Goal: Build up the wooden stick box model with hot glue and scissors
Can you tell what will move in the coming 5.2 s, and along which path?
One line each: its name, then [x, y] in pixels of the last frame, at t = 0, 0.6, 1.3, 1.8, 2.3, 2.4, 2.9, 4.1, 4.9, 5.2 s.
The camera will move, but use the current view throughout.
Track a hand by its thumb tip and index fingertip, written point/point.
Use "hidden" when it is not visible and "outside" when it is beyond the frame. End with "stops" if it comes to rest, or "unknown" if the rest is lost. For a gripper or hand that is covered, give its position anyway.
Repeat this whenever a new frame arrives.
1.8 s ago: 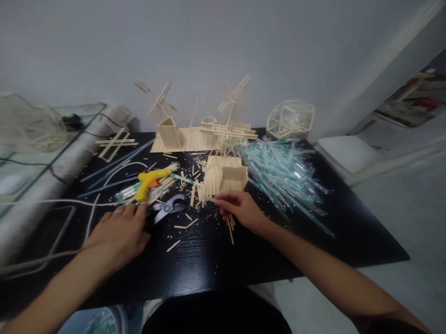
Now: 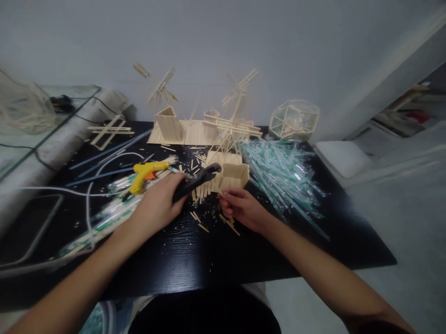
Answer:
black-handled scissors: [195, 183] [198, 192] [199, 193] [199, 193] [198, 191] [198, 191] [198, 191] [182, 182] [175, 178] [158, 169]
short wooden stick: [218, 193] [218, 194] [220, 195] [218, 194] [217, 195] [217, 194] [217, 195] [208, 199] [211, 198] [212, 198]
left hand: [186, 192]/[189, 184] [194, 202]/[197, 190] [192, 204]/[195, 197] [189, 203]/[191, 201] [188, 202]/[189, 199] [188, 202]/[188, 199] [190, 200]/[184, 202] [197, 198]/[196, 197] [192, 192]/[188, 197] [178, 180]/[173, 196]
right hand: [223, 195]/[220, 199] [221, 197]/[221, 202] [223, 198]/[223, 203] [222, 198]/[220, 203] [222, 197]/[219, 201] [222, 198]/[219, 201] [222, 197]/[219, 201] [215, 202]/[217, 204] stops

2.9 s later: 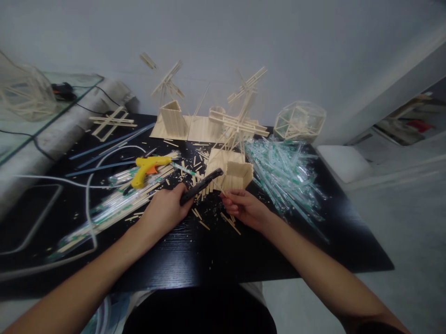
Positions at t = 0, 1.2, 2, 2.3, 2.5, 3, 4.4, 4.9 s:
black-handled scissors: [200, 187] [186, 177] [180, 173] [163, 163] [150, 158] [188, 178] [205, 188] [203, 186]
short wooden stick: [220, 192] [210, 196] [213, 195] [215, 195] [215, 195] [210, 196] [210, 203] [209, 202]
left hand: [191, 196]/[185, 198] [200, 194]/[198, 193] [194, 188]/[191, 193] [182, 176]/[175, 191] [176, 170]/[174, 178] [201, 193]/[198, 196] [210, 203]/[208, 206] [207, 201]/[205, 203]
right hand: [225, 194]/[221, 198] [218, 199]/[219, 202] [219, 198]/[219, 200] [219, 198]/[219, 200] [219, 197]/[220, 200] [217, 200]/[219, 202] [211, 206]/[213, 211] [212, 204]/[211, 209]

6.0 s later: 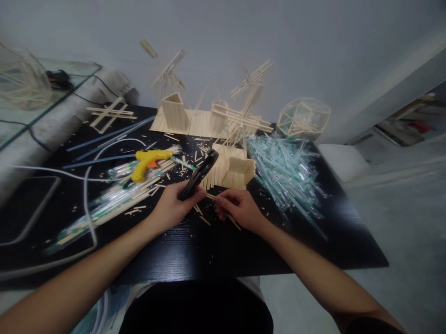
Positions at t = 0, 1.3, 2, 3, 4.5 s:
short wooden stick: [210, 196] [226, 196] [224, 201] stops
left hand: [206, 192]/[201, 196] [197, 184]/[190, 190] [199, 185]/[194, 192] [198, 189]/[194, 194] [198, 184]/[191, 185]
right hand: [214, 197]/[214, 203] [227, 201]/[225, 196] [227, 202]/[226, 204] [231, 196]/[223, 196] [223, 190]/[226, 185]

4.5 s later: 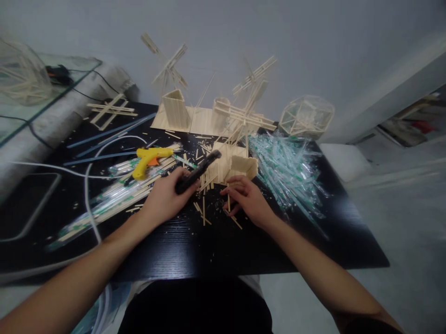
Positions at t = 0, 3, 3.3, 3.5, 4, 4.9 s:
black-handled scissors: [197, 173] [158, 225] stops
yellow hot glue gun: [148, 158] [148, 158] [148, 158] [148, 158] [149, 156] [174, 173]
short wooden stick: [229, 199] [219, 193] [222, 191] stops
right hand: [225, 189]/[228, 184] [217, 214]/[218, 180] [218, 208]/[222, 178] [216, 210]/[221, 179] [217, 209]/[222, 177] [218, 208]/[223, 175]

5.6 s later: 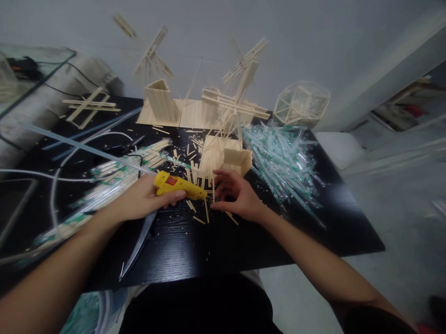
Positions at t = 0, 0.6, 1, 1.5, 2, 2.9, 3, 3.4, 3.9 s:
yellow hot glue gun: [176, 186] [176, 186] [174, 183] [173, 179] [172, 177] [154, 159] [152, 158] [153, 161] [147, 165]
left hand: [184, 195]/[176, 202] [183, 195]/[180, 198] [180, 192]/[183, 191] [180, 187]/[179, 188] [180, 184]/[177, 188] [165, 164]/[148, 173] [162, 163]/[144, 172] [157, 161]/[141, 162] [204, 212]/[207, 202]
right hand: [211, 210]/[213, 174] [211, 214]/[212, 175] [210, 216]/[211, 177] [211, 219]/[209, 180] [210, 221]/[208, 182] [213, 209]/[216, 171] [213, 208]/[217, 171] [212, 204]/[217, 170] [211, 203]/[216, 169]

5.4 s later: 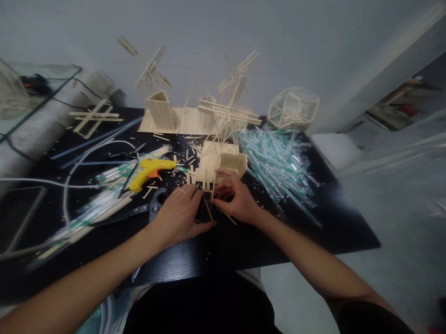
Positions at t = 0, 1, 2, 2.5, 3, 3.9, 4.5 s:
short wooden stick: [213, 186] [209, 197] [210, 200] [210, 203] [209, 203] stops
short wooden stick: [208, 209] [205, 198] [207, 200] [207, 203] [206, 204] stops
left hand: [214, 221]/[203, 201] [206, 213]/[207, 182] [207, 219]/[209, 185] [207, 222]/[210, 185] [207, 222]/[209, 187] [205, 220]/[209, 185] [205, 220]/[204, 187]
right hand: [210, 203]/[215, 172] [208, 219]/[207, 183] [210, 202]/[209, 202] [209, 203]/[210, 203] [208, 204]/[211, 206] [208, 201]/[209, 204] [217, 188]/[224, 196]

